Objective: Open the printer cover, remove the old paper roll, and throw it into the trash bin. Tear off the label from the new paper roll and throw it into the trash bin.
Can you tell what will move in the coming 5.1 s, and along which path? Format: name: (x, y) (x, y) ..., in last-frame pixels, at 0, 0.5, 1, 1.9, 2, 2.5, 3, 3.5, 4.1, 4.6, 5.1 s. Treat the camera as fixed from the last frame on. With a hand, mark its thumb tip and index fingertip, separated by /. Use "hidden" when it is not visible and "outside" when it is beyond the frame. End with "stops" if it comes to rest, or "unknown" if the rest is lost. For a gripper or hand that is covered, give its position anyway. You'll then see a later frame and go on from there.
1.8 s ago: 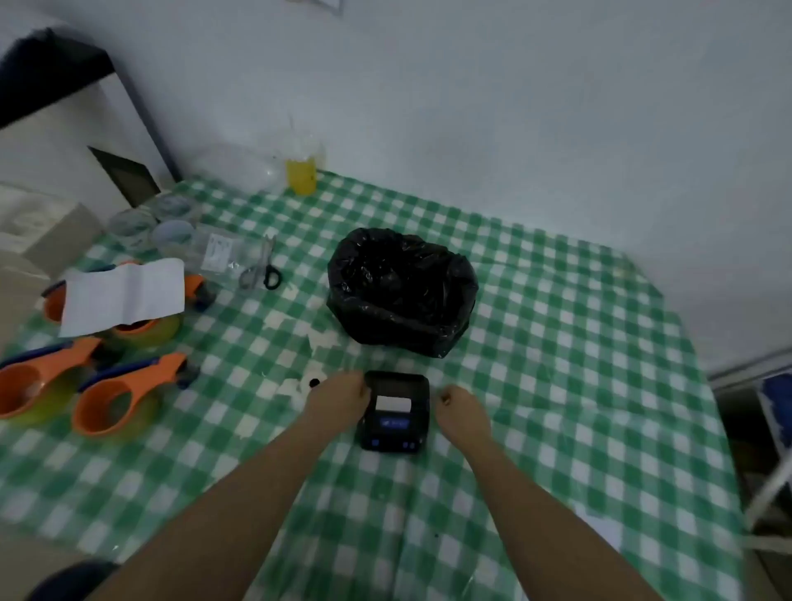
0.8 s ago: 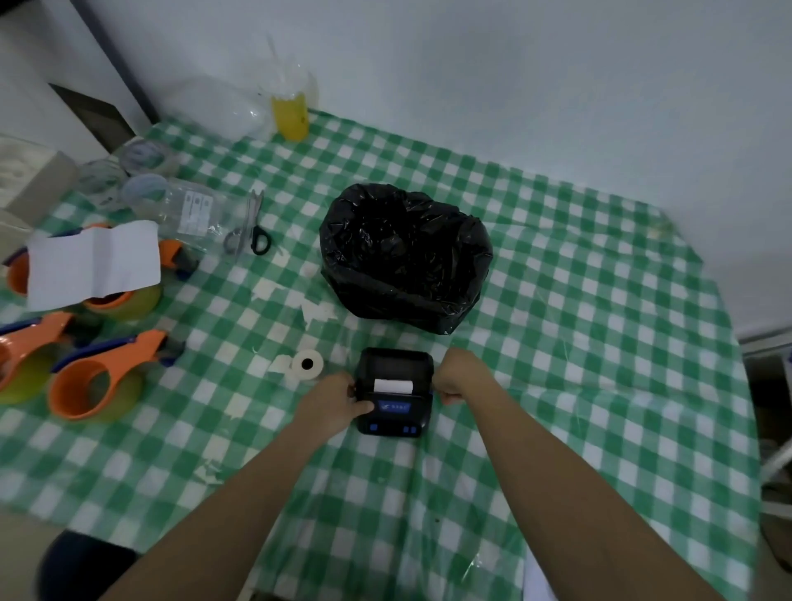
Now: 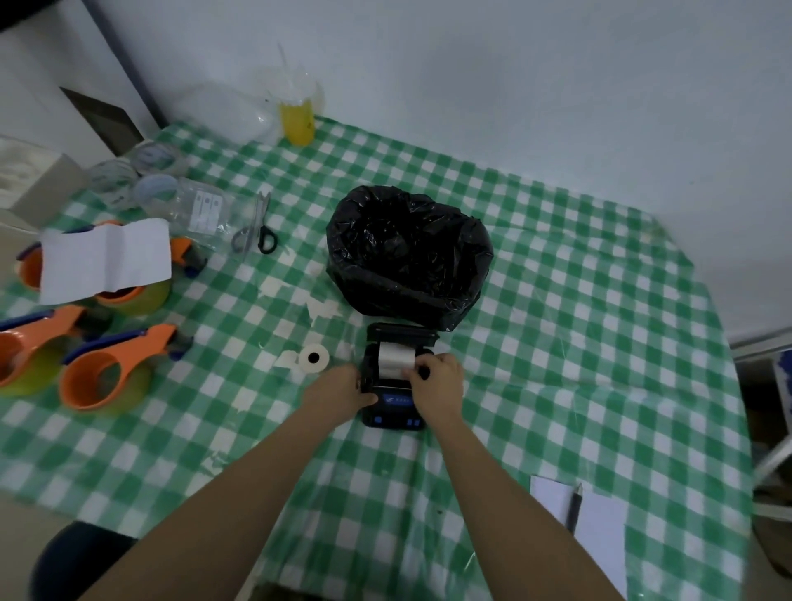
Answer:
small used white paper roll: (396, 359) (430, 239) (385, 247) stops
full white paper roll: (313, 358) (315, 359) (316, 359) (392, 334) (396, 333) (406, 331) (419, 337) (422, 328) (429, 318) stops
red-bordered white sticker label: hidden hidden hidden (396, 321) (399, 321) (405, 326) (414, 334) (423, 328) (427, 318) stops
left hand: (375, 394)/(357, 388) (344, 303)/(343, 310) (319, 343)/(308, 322) (381, 352)/(391, 313) (391, 343)/(395, 301) (394, 300)/(403, 323) (403, 304)/(416, 318) (401, 302)/(410, 289) (409, 308)/(424, 305) (415, 305)/(425, 308) (415, 300)/(425, 304)
right hand: (406, 369)/(412, 367) (445, 247)/(443, 249) (405, 270)/(402, 259) (407, 326)/(395, 318) (412, 329)/(402, 316) (419, 340)/(419, 310) (426, 328)/(418, 304) (420, 336)/(402, 307) (424, 326)/(424, 298) (431, 325)/(422, 300) (430, 325)/(419, 299)

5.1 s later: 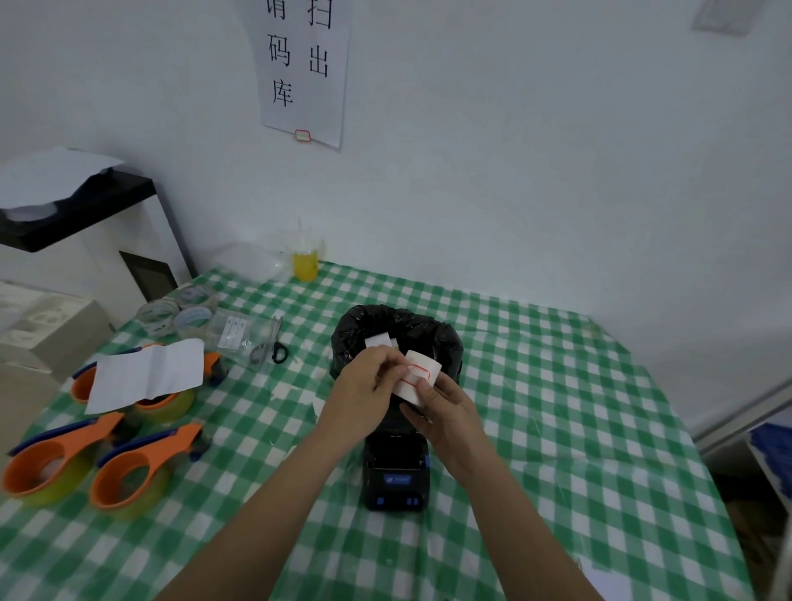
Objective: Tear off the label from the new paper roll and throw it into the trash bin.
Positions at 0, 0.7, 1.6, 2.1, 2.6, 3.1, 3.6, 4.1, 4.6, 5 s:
full white paper roll: (417, 378) (422, 374) (425, 360) (423, 363) (424, 363) (425, 369) (424, 371) (442, 361) (449, 362) (448, 366)
red-bordered white sticker label: (416, 374) (419, 366) (415, 354) (412, 358) (413, 358) (409, 361) (400, 356) (394, 337) (406, 349) (397, 343)
left hand: (404, 363)/(410, 364) (415, 370)/(416, 363) (416, 359)/(410, 361) (412, 360)/(408, 364) (415, 359)/(415, 358) (402, 359)/(407, 361) (390, 356)/(394, 357) (392, 339)/(389, 342) (402, 342)/(400, 349) (395, 343)/(402, 341)
right hand: (416, 381)/(407, 367) (419, 374)/(412, 368) (423, 370)/(431, 355) (423, 372)/(430, 356) (423, 371)/(431, 357) (426, 377)/(434, 362) (427, 374)/(423, 364) (443, 361)/(441, 360) (452, 362)/(450, 361) (452, 366)/(448, 364)

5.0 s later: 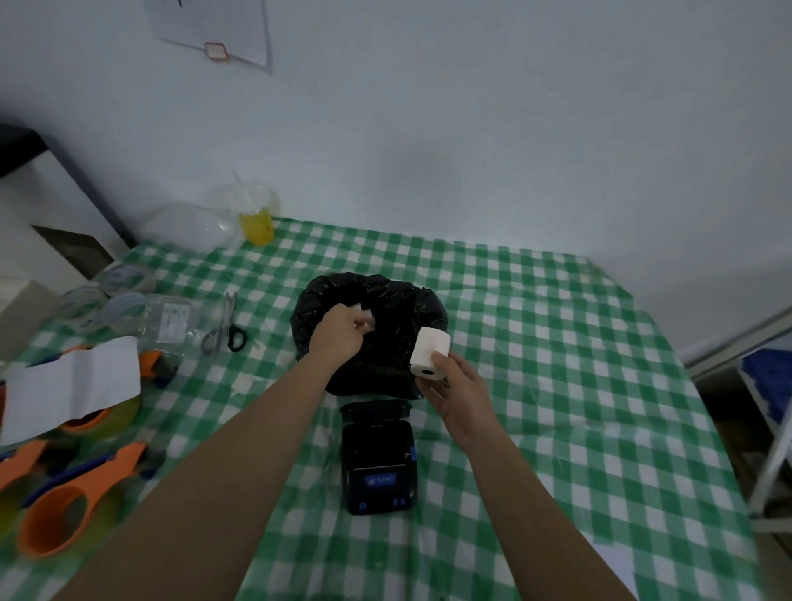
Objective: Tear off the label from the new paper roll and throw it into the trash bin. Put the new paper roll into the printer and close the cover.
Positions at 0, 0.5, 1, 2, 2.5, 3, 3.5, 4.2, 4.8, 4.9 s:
full white paper roll: (429, 353) (415, 382) (393, 450) (378, 445) (378, 444) (380, 444) (381, 452) (384, 463) stops
left hand: (365, 326)/(373, 321) (419, 404)/(410, 377) (389, 471)/(388, 433) (349, 420)/(351, 397) (351, 421)/(353, 397) (348, 425)/(353, 401) (341, 458)/(357, 435) (343, 461)/(363, 434) (343, 463)/(360, 440) (341, 462)/(356, 444)
right hand: (433, 355)/(430, 349) (410, 392)/(408, 373) (399, 465)/(396, 433) (387, 448)/(385, 423) (395, 459)/(388, 447) (391, 465)/(390, 466) (391, 473)/(392, 468) (397, 460)/(410, 439) (405, 449)/(406, 431) (400, 451)/(406, 435)

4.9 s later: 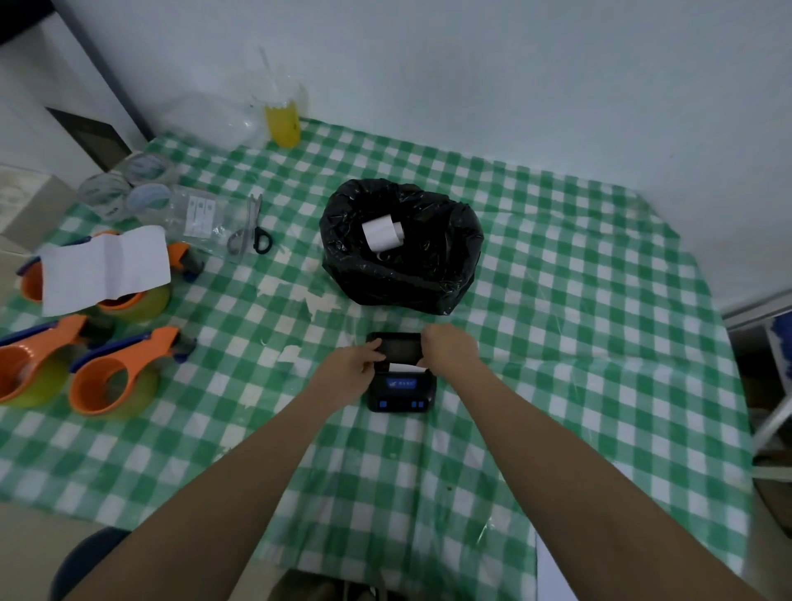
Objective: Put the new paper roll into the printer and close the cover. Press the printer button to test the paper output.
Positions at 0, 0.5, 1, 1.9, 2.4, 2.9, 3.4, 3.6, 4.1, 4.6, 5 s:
left hand: (365, 362)/(380, 349) (381, 409)/(373, 376) (380, 402)/(373, 373) (380, 402)/(375, 375) (380, 402)/(375, 373) (379, 401)/(375, 374) (380, 402)/(376, 376) (381, 403)/(376, 376) (378, 402)/(375, 374) (373, 394)/(367, 378) (370, 396)/(367, 381)
right hand: (422, 359)/(429, 346) (432, 395)/(432, 366) (431, 396)/(432, 369) (433, 397)/(433, 369) (432, 396)/(432, 368) (433, 397)/(433, 369) (433, 397)/(433, 369) (433, 397)/(433, 369) (433, 396)/(434, 366) (425, 410)/(433, 382) (421, 407)/(431, 388)

